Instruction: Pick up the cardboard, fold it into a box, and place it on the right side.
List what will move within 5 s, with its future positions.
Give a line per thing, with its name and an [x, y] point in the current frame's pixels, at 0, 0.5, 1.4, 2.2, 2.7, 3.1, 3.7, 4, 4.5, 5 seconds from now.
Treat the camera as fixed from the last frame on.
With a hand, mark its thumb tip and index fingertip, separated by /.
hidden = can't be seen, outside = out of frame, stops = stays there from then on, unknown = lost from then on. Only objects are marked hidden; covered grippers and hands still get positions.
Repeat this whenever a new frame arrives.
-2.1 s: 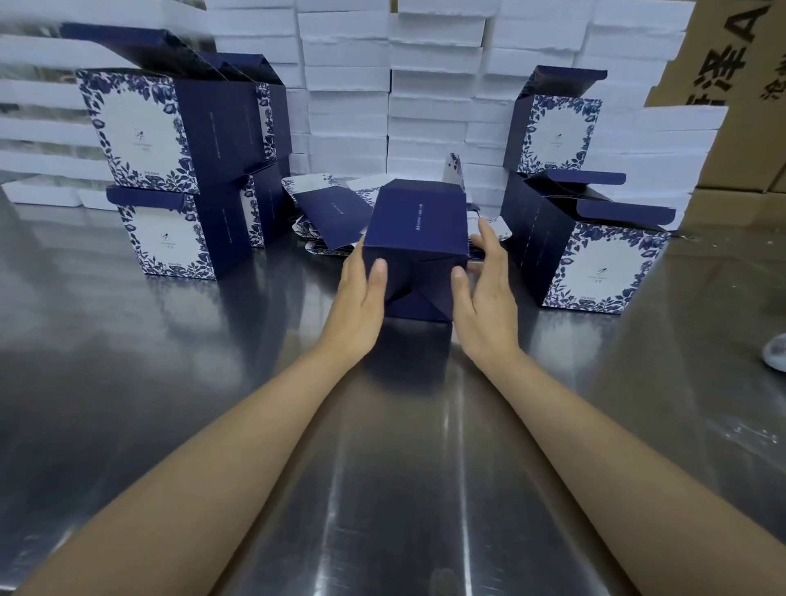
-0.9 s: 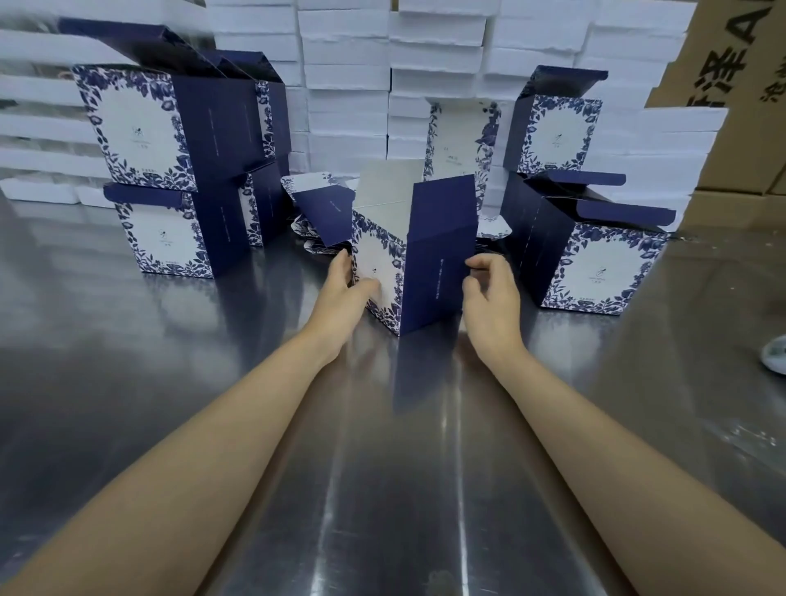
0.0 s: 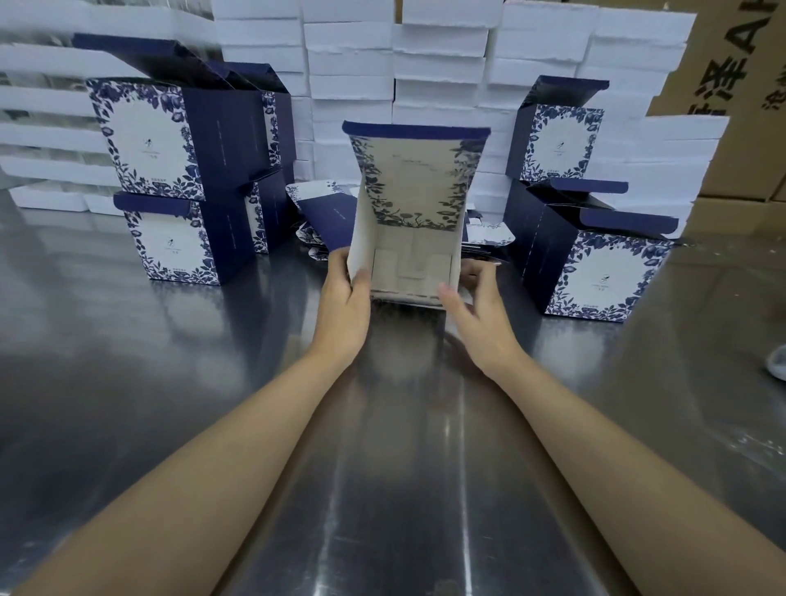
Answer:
navy floral cardboard box: [413, 252] [429, 248] [431, 248] [420, 277] [410, 280] [411, 281] [419, 285] [428, 290] [434, 292] [436, 289]
left hand: [363, 268]/[365, 254] [379, 268]/[377, 253] [421, 284]/[379, 220] [395, 255]/[389, 238] [369, 244]/[370, 251] [373, 250]/[381, 241] [364, 237]/[382, 251] [375, 242]/[387, 257] [383, 245]/[394, 259] [376, 253]/[376, 224]
right hand: [434, 285]/[451, 269] [474, 263]/[474, 247] [479, 261]/[484, 250] [473, 267]/[462, 239] [461, 267]/[457, 242] [471, 242]/[453, 245] [465, 234]/[471, 192] [472, 242]/[470, 219] [474, 235]/[477, 221] [506, 219]/[489, 210]

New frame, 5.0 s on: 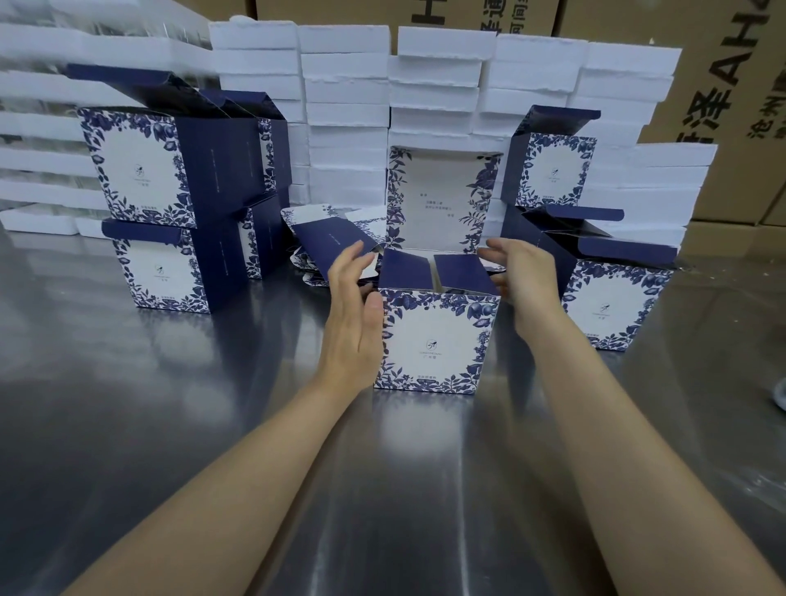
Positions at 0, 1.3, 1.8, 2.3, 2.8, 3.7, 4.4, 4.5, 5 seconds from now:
left hand: [371, 284]/[372, 254] [406, 301]/[376, 254] [393, 273]/[391, 265] [394, 254]/[388, 270] [391, 247]/[383, 275] [392, 248]/[395, 261] [374, 267]/[395, 260] [370, 276]/[382, 252] [390, 289]/[380, 251]
right hand: [504, 248]/[486, 239] [435, 278]/[430, 267] [428, 284]/[425, 270] [425, 251]/[431, 270] [437, 260]/[446, 267] [444, 259]/[446, 261] [405, 253]/[407, 262] [409, 249]/[410, 259] [434, 238]/[440, 252]

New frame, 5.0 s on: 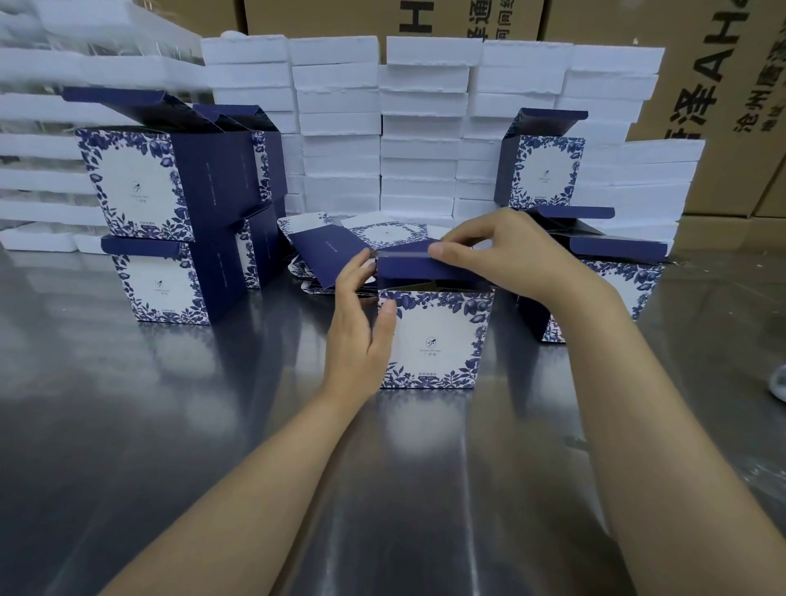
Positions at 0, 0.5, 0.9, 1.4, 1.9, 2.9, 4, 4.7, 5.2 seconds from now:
navy floral cardboard box: [434, 320] [437, 322] [438, 321] [429, 336] [434, 341] [434, 341] [415, 325] stops
left hand: [386, 294]/[375, 258] [394, 303]/[387, 271] [401, 300]/[404, 283] [368, 272]/[368, 261] [370, 280]/[379, 264] [373, 275]/[380, 260] [362, 282]/[370, 263] [362, 266]/[394, 275] [368, 274]/[375, 261]
right hand: [427, 244]/[434, 256] [449, 279]/[451, 273] [451, 266]/[451, 253] [472, 297]/[467, 289] [479, 298]/[470, 304] [467, 285]/[438, 268] [475, 256]/[454, 250] [445, 286]/[445, 249] [451, 277]/[445, 253]

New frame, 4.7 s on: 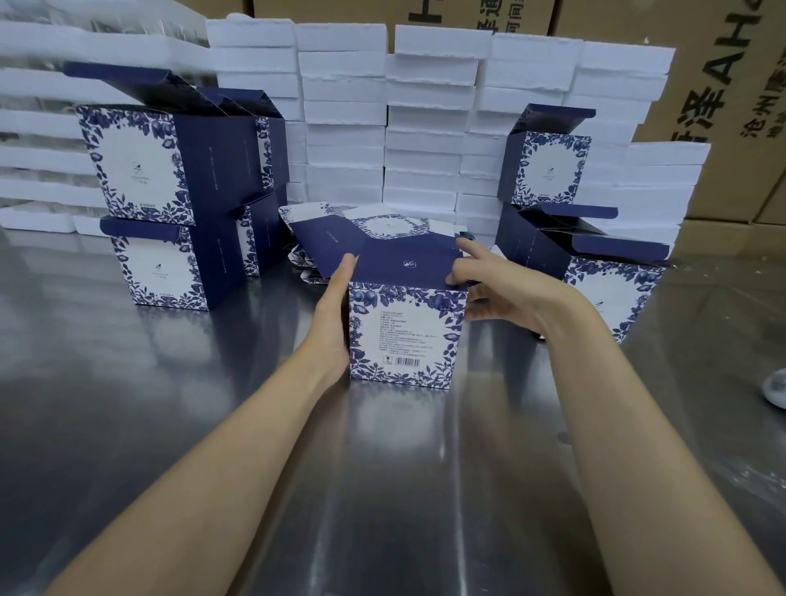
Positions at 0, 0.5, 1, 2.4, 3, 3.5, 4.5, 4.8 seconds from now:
navy floral cardboard box: [407, 317] [409, 317] [423, 316] [404, 300] [428, 294] [613, 139] [578, 177] [578, 177]
left hand: [363, 257]/[395, 267] [369, 264]/[376, 252] [377, 263]/[401, 269] [332, 277]/[361, 281] [400, 315]/[370, 279] [411, 317]/[398, 296] [393, 312]/[397, 308] [380, 339]/[391, 333]
right hand: [445, 280]/[447, 243] [452, 271]/[447, 247] [442, 256]/[452, 247] [465, 294]/[475, 281] [406, 313]/[485, 243] [553, 143]/[707, 93] [447, 224]/[431, 250] [384, 314]/[392, 344]

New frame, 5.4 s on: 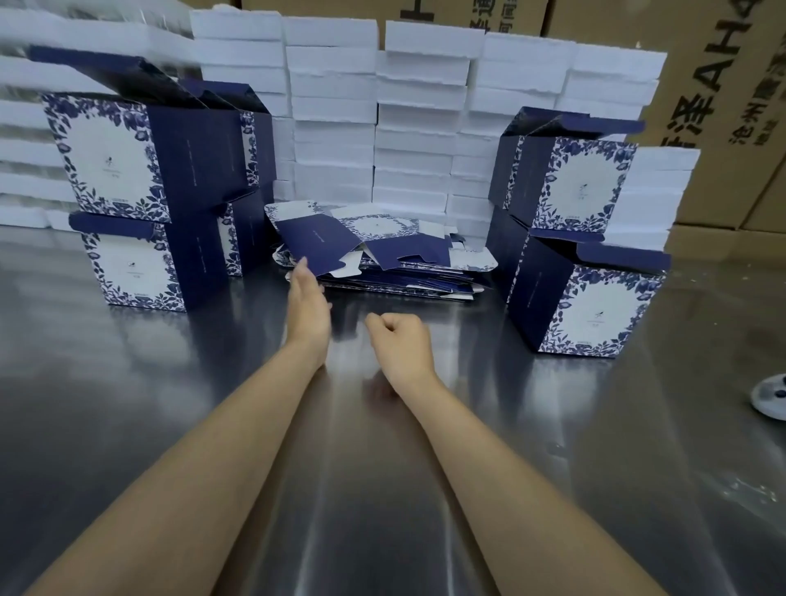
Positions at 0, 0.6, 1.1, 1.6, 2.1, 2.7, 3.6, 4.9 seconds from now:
navy floral cardboard box: [360, 235] [357, 242] [381, 265] [380, 257] [361, 270] [379, 276] [388, 291] [398, 257]
left hand: [299, 267]/[305, 255] [312, 275]/[307, 264] [304, 319]/[314, 277] [317, 281]/[345, 297] [330, 297]/[340, 297] [329, 314]/[334, 299] [342, 310]/[345, 298] [330, 275]/[342, 285]
right hand: [372, 321]/[389, 347] [418, 297]/[405, 300] [503, 282]/[501, 265] [454, 267]/[467, 243] [400, 316]/[382, 293] [434, 303]/[434, 292] [453, 287]/[435, 297] [445, 275]/[430, 286]

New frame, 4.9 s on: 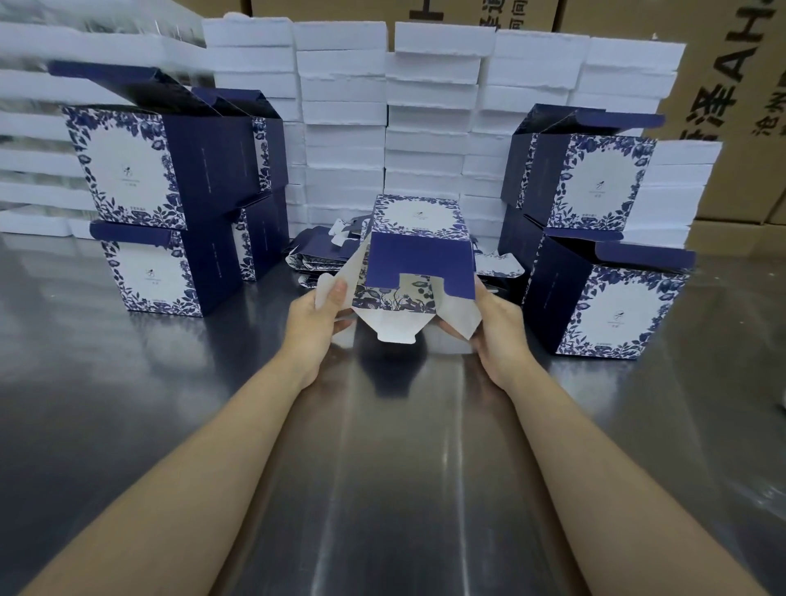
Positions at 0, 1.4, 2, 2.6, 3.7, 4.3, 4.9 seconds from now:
navy floral cardboard box: [411, 261] [417, 260] [419, 258] [426, 259] [379, 267] [368, 269] [395, 265]
left hand: [343, 279]/[356, 288] [378, 322]/[378, 287] [379, 330]/[389, 275] [373, 327]/[403, 280] [372, 298]/[329, 269] [363, 294]/[322, 277] [313, 257]/[354, 264]
right hand: [459, 277]/[444, 288] [458, 309]/[445, 259] [467, 303]/[450, 268] [443, 300]/[472, 250] [410, 308]/[417, 276] [409, 313]/[408, 277] [445, 288]/[439, 269]

